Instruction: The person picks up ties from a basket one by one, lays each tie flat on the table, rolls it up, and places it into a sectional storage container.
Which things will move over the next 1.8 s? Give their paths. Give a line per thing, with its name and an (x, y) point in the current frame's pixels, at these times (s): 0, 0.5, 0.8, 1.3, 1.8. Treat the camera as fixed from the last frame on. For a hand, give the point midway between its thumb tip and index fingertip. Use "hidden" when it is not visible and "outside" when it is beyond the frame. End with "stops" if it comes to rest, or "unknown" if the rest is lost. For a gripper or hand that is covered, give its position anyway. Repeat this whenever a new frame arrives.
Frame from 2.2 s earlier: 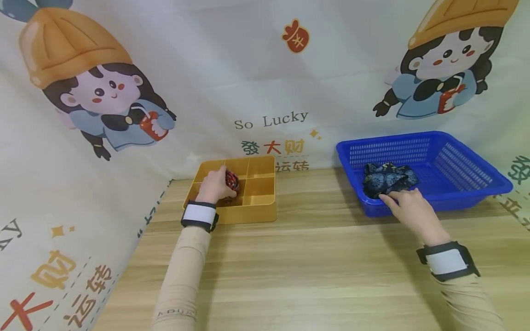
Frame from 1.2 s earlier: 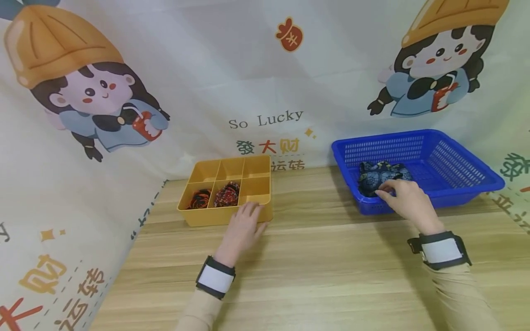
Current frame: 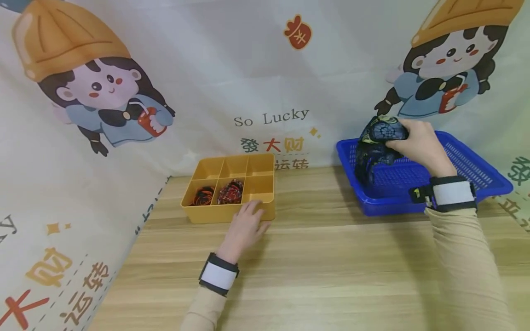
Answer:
dark blue floral tie: (377, 144) (342, 196) (321, 227) (303, 225) (306, 211)
left hand: (262, 214) (274, 211) (314, 225) (285, 213) (264, 199)
right hand: (372, 140) (349, 183) (316, 202) (305, 219) (325, 209)

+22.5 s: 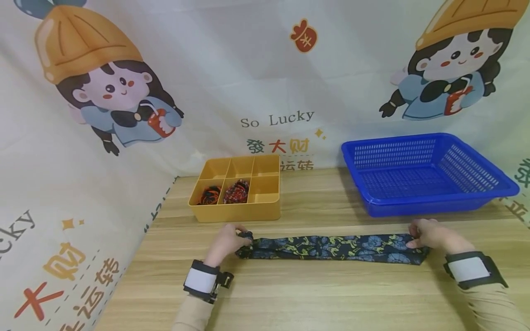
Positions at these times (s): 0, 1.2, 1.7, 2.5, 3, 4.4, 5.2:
dark blue floral tie: (331, 247) (336, 248) (345, 248) (343, 247) (341, 245) (345, 244) (318, 253)
left hand: (245, 231) (262, 234) (259, 232) (261, 240) (269, 239) (276, 242) (277, 243)
right hand: (393, 236) (347, 234) (256, 240) (262, 241) (270, 243) (278, 240) (274, 240)

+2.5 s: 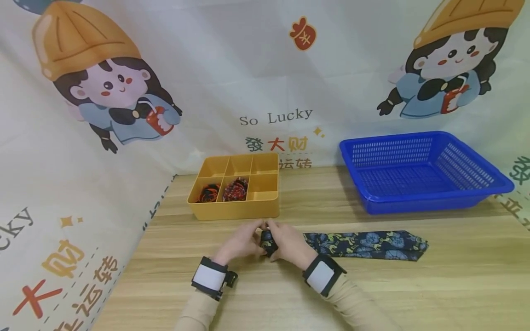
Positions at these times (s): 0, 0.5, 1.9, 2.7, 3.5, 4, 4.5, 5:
dark blue floral tie: (341, 245) (339, 242) (343, 241) (316, 250) (310, 256) (313, 253) (318, 251) (320, 249)
left hand: (260, 237) (267, 236) (275, 240) (276, 241) (275, 243) (274, 242) (276, 245) (281, 243)
right hand: (261, 238) (269, 240) (277, 237) (273, 237) (278, 240) (336, 240) (337, 233) (341, 234)

